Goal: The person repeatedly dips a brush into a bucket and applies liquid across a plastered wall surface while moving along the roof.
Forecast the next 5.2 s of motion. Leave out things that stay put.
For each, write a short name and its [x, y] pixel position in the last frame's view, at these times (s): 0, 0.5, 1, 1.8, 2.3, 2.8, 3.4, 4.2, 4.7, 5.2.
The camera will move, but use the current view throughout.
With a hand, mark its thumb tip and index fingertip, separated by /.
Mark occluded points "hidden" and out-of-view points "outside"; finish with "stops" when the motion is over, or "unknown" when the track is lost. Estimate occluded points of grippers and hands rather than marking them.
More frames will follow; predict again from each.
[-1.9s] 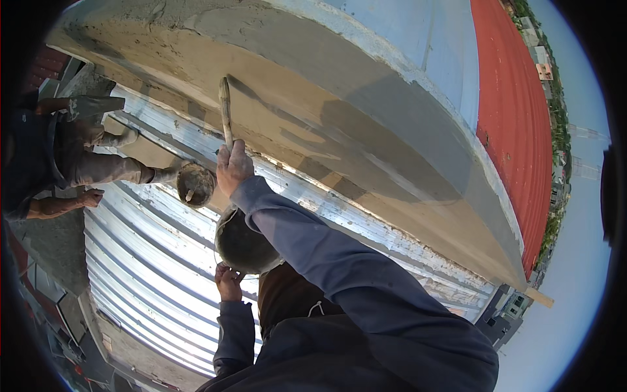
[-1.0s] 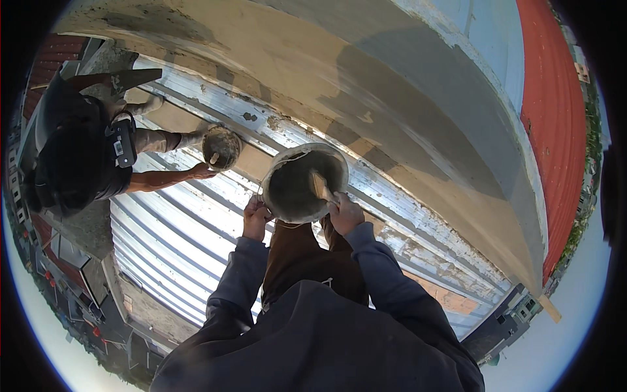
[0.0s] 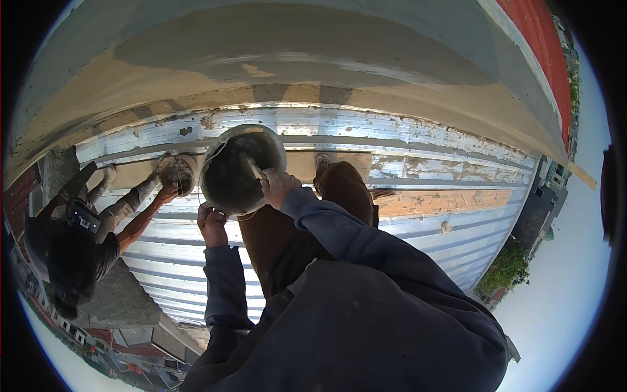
paint brush with orange handle: [257, 171] [270, 158] [280, 144] [284, 115] [260, 128] [132, 126] [162, 127] [367, 104] [453, 136] [363, 108]
round bucket of thin cement slurry: [243, 169] [256, 157] [266, 139] [253, 127] [234, 135] [215, 143] [214, 137] [224, 121] [224, 118] [228, 117]
left hand: [216, 213]/[214, 204] [223, 193]/[222, 182] [231, 166]/[230, 155] [233, 158]/[233, 148] [233, 166]/[230, 161] [224, 167]/[221, 165] [221, 161]/[218, 158] [221, 157]/[217, 152] [218, 152]/[217, 148] [221, 151]/[219, 149]
right hand: [263, 181]/[267, 176] [273, 169]/[277, 164] [286, 161]/[286, 152] [279, 143]/[276, 133] [272, 135]/[269, 127] [141, 133]/[135, 128] [172, 139]/[168, 141] [345, 114]/[355, 121] [446, 138]/[450, 138] [353, 118]/[362, 120]

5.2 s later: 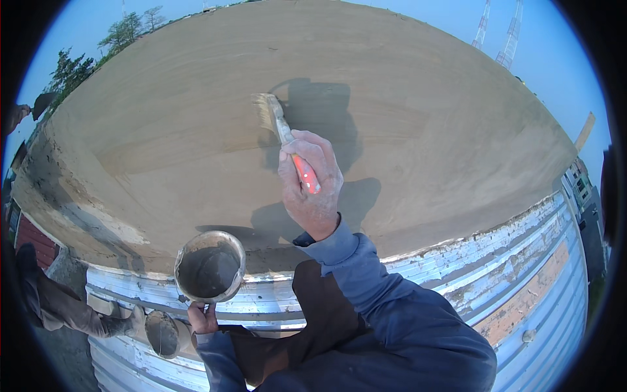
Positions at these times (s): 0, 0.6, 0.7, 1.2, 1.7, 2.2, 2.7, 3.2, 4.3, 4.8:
paint brush with orange handle: [283, 132] [258, 231] [229, 250] [222, 264] [220, 267] [175, 241] [230, 190] [174, 211] [382, 191] [369, 183]
round bucket of thin cement slurry: [210, 267] [210, 272] [211, 272] [207, 275] [201, 274] [189, 279] [192, 277] [192, 280] [205, 270] [205, 272]
left hand: [198, 303]/[197, 301] [200, 307]/[200, 305] [204, 307]/[201, 304] [204, 309]/[200, 304] [202, 310]/[197, 306] [196, 314]/[191, 311] [192, 316]/[188, 309] [193, 313]/[191, 308] [192, 302]/[192, 303] [200, 308]/[198, 310]
right hand: [285, 162]/[289, 149] [271, 236]/[271, 229] [237, 248]/[237, 244] [222, 262]/[226, 260] [248, 259]/[236, 264] [186, 261]/[182, 243] [244, 226]/[237, 212] [195, 247]/[186, 234] [389, 214]/[392, 200] [373, 222]/[382, 205]

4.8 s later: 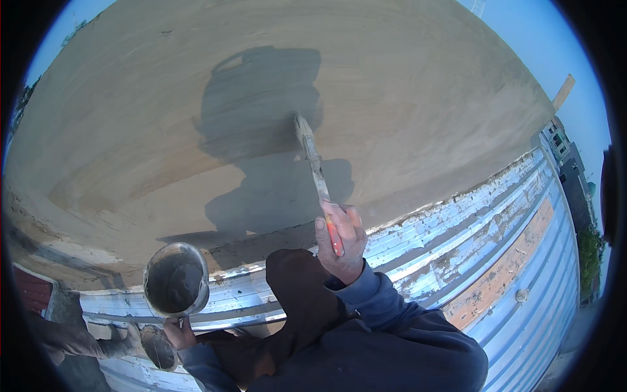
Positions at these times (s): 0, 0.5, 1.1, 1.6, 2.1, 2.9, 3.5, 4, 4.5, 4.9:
paint brush with orange handle: [315, 167] [230, 177] [180, 272] [197, 272] [225, 291] [226, 288] [119, 233] [182, 238] [248, 203] [394, 163]
round bucket of thin cement slurry: [176, 280] [176, 282] [172, 287] [182, 297] [222, 303] [229, 302] [220, 309] stops
left hand: [180, 319]/[179, 321] [178, 322]/[176, 318] [180, 320]/[175, 316] [188, 325]/[184, 322] [232, 324]/[230, 323] [239, 330]/[238, 328] [221, 330]/[227, 337] [182, 318]/[184, 326] [131, 325]/[131, 321] [133, 308]/[132, 304]
right hand: [328, 214]/[335, 193] [237, 224]/[238, 201] [174, 266]/[180, 263] [192, 256]/[201, 264] [229, 286]/[232, 285] [242, 301]/[240, 299] [133, 250]/[137, 247] [193, 264]/[193, 256] [262, 224]/[258, 218] [383, 190]/[385, 184]

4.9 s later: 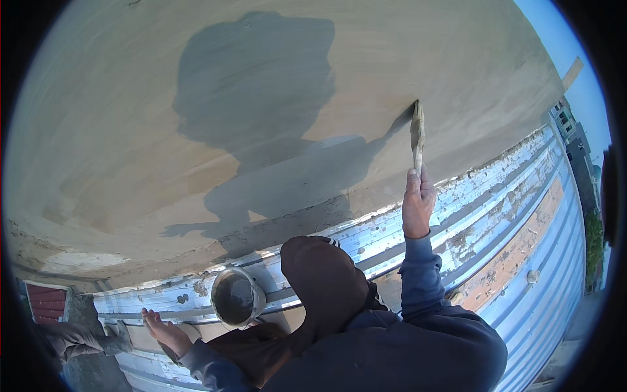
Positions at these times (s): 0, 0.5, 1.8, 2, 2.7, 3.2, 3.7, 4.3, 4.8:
paint brush with orange handle: [418, 142] [426, 149] [188, 218] [312, 188] [118, 260] [343, 174] [237, 278] [243, 286] [228, 302]
round bucket of thin cement slurry: [237, 296] [237, 296] [237, 296] [237, 296] [237, 296] [237, 296] [237, 296] [237, 296] [226, 310]
left hand: [145, 314]/[143, 309] [151, 315]/[149, 308] [154, 319]/[152, 311] [155, 323]/[152, 315] [145, 338]/[143, 331] [144, 327]/[144, 319] [147, 337]/[142, 329] [232, 318]/[238, 319] [234, 340]/[232, 337]
right hand: [408, 172]/[408, 164] [412, 175]/[412, 164] [209, 256]/[211, 228] [301, 223]/[310, 195] [131, 276]/[130, 259] [348, 206]/[348, 190] [252, 278]/[255, 274] [248, 286]/[250, 281] [235, 300]/[236, 296]

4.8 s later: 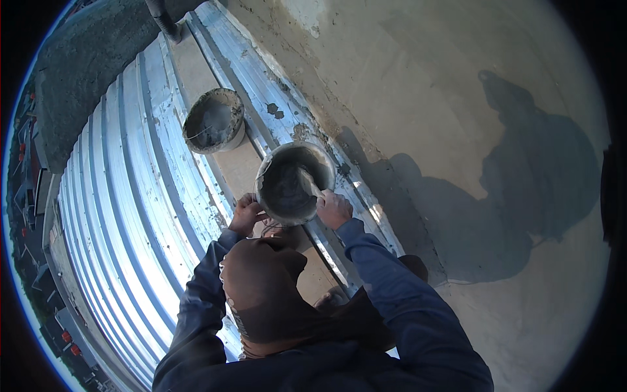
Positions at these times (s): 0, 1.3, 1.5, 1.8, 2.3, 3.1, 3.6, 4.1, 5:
paint brush with orange handle: [312, 187] [355, 89] [393, 106] [448, 227] [439, 149] [430, 181] [492, 341] [490, 350] [470, 225]
round bucket of thin cement slurry: [296, 182] [264, 179] stops
left hand: [260, 206]/[263, 200] [221, 212]/[221, 210] [209, 202]/[209, 198] [212, 198]/[213, 177] [327, 195]/[326, 177] [343, 176]/[339, 163] [337, 180]/[335, 166] [337, 173]/[336, 158] [351, 199]/[350, 179]
right hand: [321, 197]/[323, 195] [346, 113]/[341, 118] [383, 131]/[374, 136] [424, 235]/[413, 239] [423, 177]/[414, 180] [413, 212]/[409, 217] [481, 336]/[471, 336] [480, 345]/[471, 345] [444, 234]/[441, 239]

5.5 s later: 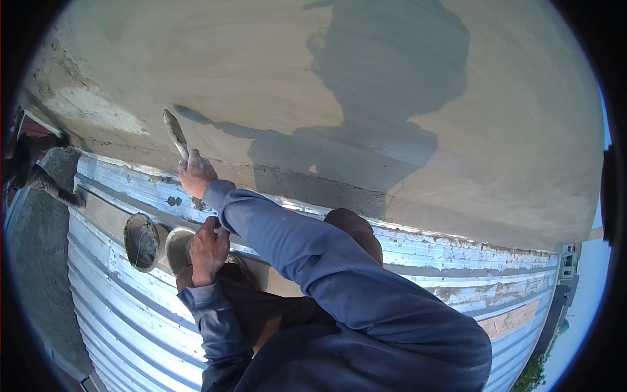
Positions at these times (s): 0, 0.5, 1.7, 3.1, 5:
paint brush with orange handle: [178, 139] [164, 132] [458, 217] [189, 260] [432, 204]
left hand: [223, 229]/[218, 223] [255, 253]/[244, 246] [241, 246]/[234, 243] [230, 261]/[220, 250] [201, 227]/[201, 227]
right hand: [181, 162]/[191, 161] [166, 153]/[175, 153] [441, 224]/[435, 230] [203, 262]/[202, 256] [424, 222]/[431, 214]

